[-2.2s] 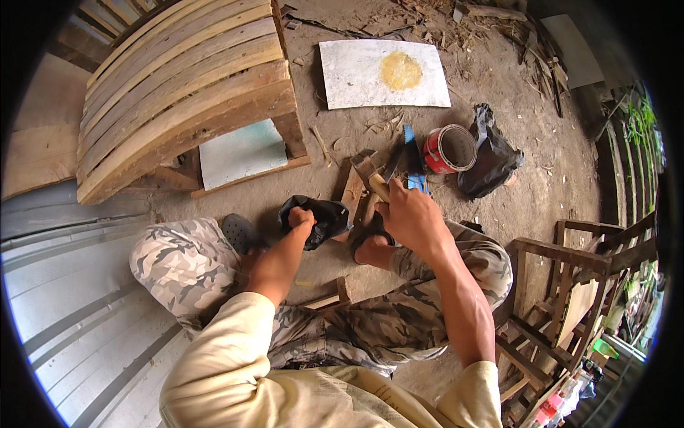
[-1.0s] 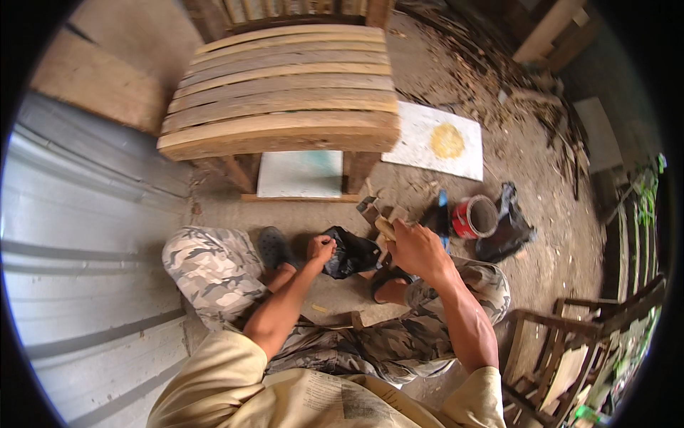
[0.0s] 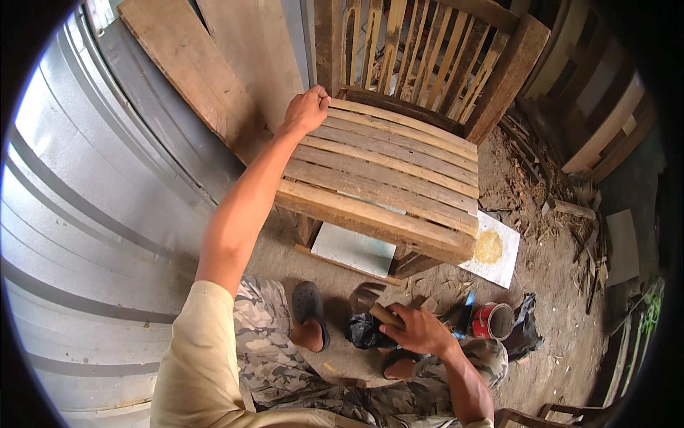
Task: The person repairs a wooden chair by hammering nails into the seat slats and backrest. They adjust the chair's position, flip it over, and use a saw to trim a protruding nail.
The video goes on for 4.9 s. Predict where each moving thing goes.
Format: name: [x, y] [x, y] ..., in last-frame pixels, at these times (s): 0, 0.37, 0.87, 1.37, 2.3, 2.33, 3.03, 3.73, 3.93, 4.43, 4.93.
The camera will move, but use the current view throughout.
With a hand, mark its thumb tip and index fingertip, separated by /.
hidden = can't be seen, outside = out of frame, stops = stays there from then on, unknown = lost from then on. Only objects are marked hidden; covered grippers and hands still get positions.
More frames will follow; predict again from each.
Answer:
claw hammer with wooden handle: [385, 315] [390, 305] [377, 99] [364, 105] [371, 110] stops
small metal nail: hidden hidden [334, 95] [325, 101] [329, 106] [329, 108] [326, 103] stops
right hand: [384, 328]/[392, 314] [392, 327]/[396, 321] [364, 102]/[375, 111] [355, 111]/[366, 115] [361, 112]/[368, 118] stops

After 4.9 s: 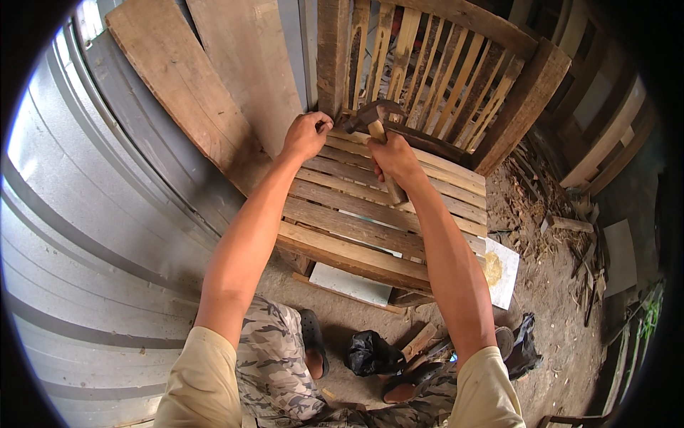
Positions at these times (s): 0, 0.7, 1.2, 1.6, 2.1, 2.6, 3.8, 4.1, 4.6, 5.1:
claw hammer with wooden handle: [379, 139] [379, 138] [374, 127] [362, 119] [355, 123] [361, 115] [374, 128] [363, 117] [352, 103] [360, 97]
left hand: [329, 125]/[328, 123] [331, 125]/[329, 123] [330, 125]/[328, 123] [330, 126]/[331, 123] [331, 127]/[329, 124] [330, 127]/[329, 125] [320, 123]/[312, 126] [322, 124]/[311, 131] stops
right hand: [369, 142]/[374, 150] [369, 142]/[374, 148] [363, 132]/[376, 131] [355, 129]/[367, 120] [350, 132]/[364, 124] [355, 130]/[369, 122] [364, 134]/[377, 134] [356, 126]/[368, 125] [349, 112]/[362, 107] [361, 110]/[374, 104]

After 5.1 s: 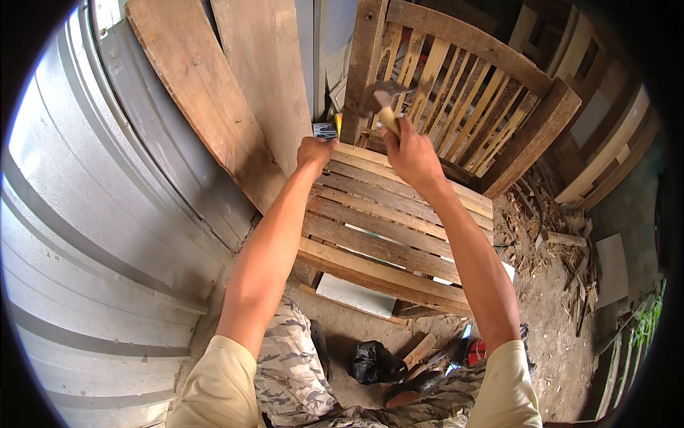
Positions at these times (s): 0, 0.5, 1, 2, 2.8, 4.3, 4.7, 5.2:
claw hammer with wooden handle: [389, 120] [393, 115] [389, 145] [482, 228] [510, 320] [491, 328] [479, 340] [440, 356]
left hand: [341, 142]/[330, 148] [339, 140]/[331, 147] [340, 139]/[332, 148] [335, 134]/[325, 134] [435, 171]/[415, 152] [433, 218]/[422, 182] [434, 236]/[419, 196] [426, 241]/[408, 206]
right hand: [390, 133]/[401, 128] [383, 135]/[395, 133] [378, 144]/[392, 144] [436, 213]/[439, 230] [492, 317]/[483, 327] [467, 323]/[465, 332] [453, 333]/[452, 342] [422, 358]/[429, 355]

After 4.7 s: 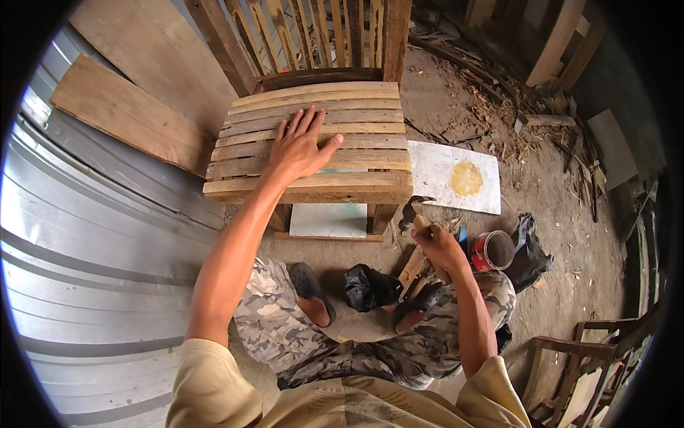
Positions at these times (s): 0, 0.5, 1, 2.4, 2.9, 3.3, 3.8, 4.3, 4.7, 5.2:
claw hammer with wooden handle: [423, 227] [403, 257] [407, 279] [429, 272] stops
slatted wooden chair: [314, 120] [314, 120] [314, 120] [320, 111] [322, 110] [316, 111] [316, 105] [327, 107] [321, 100] [322, 103]
left hand: [340, 138]/[320, 110] [331, 145]/[311, 123] [314, 204]/[283, 173] [303, 126]/[282, 87] [284, 110]/[280, 86] [257, 109]/[260, 96] [223, 132]/[230, 137] [228, 137]/[240, 141] [236, 122]/[243, 134] [239, 128]/[253, 143]
right hand: [414, 231]/[424, 242] [402, 268]/[412, 264] [401, 284]/[405, 291] [436, 270]/[448, 266] [421, 216]/[432, 208] [383, 154]/[397, 153] [370, 165]/[390, 151] [382, 178]/[393, 163] [387, 150]/[398, 144] [385, 155]/[399, 148]

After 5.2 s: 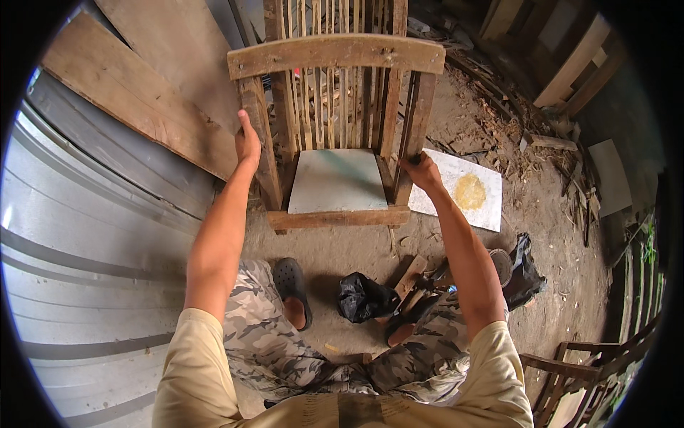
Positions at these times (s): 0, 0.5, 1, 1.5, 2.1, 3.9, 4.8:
slatted wooden chair: [337, 94] [344, 113] [339, 120] [345, 119] [332, 115] [321, 130] [341, 134]
left hand: [241, 110]/[254, 130] [243, 172]/[254, 175] [253, 207]/[262, 208] [263, 236]/[284, 220] [244, 177]/[249, 166] [179, 151]/[211, 148] [185, 156]/[213, 150]
right hand: [399, 160]/[412, 154] [472, 115]/[458, 120] [466, 171]/[455, 170] [480, 179]/[448, 164] [435, 176]/[417, 167] [383, 195]/[390, 183] [450, 179]/[438, 178]

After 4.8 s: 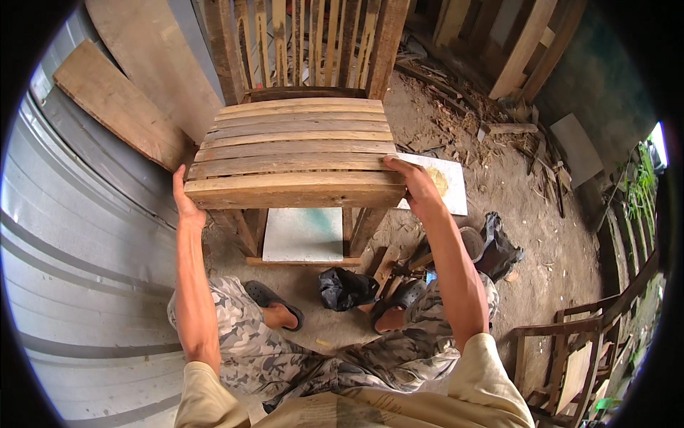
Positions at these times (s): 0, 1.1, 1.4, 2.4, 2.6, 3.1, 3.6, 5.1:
claw hammer with wooden handle: [413, 267] [413, 267] [413, 267] [413, 267] [413, 267] [420, 262] [417, 271] [450, 159]
slatted wooden chair: [301, 139] [298, 151] [304, 142] [303, 166] stops
small black plastic bag: [346, 289] [346, 289] [346, 289] [343, 286] [349, 290] [349, 293] [347, 296] [370, 264]
left hand: [179, 166]/[200, 164] [201, 162]/[220, 159] [206, 155]/[226, 151] [348, 302]/[350, 292] [342, 304]/[339, 294] [344, 293]/[343, 293] [348, 295]/[342, 293] [392, 157]/[391, 152]
right hand: [389, 156]/[385, 162] [388, 139]/[375, 143] [397, 127]/[383, 132] [354, 310]/[352, 300] [367, 295]/[367, 286] [409, 270]/[416, 263] [414, 284]/[419, 283] [430, 171]/[431, 182]

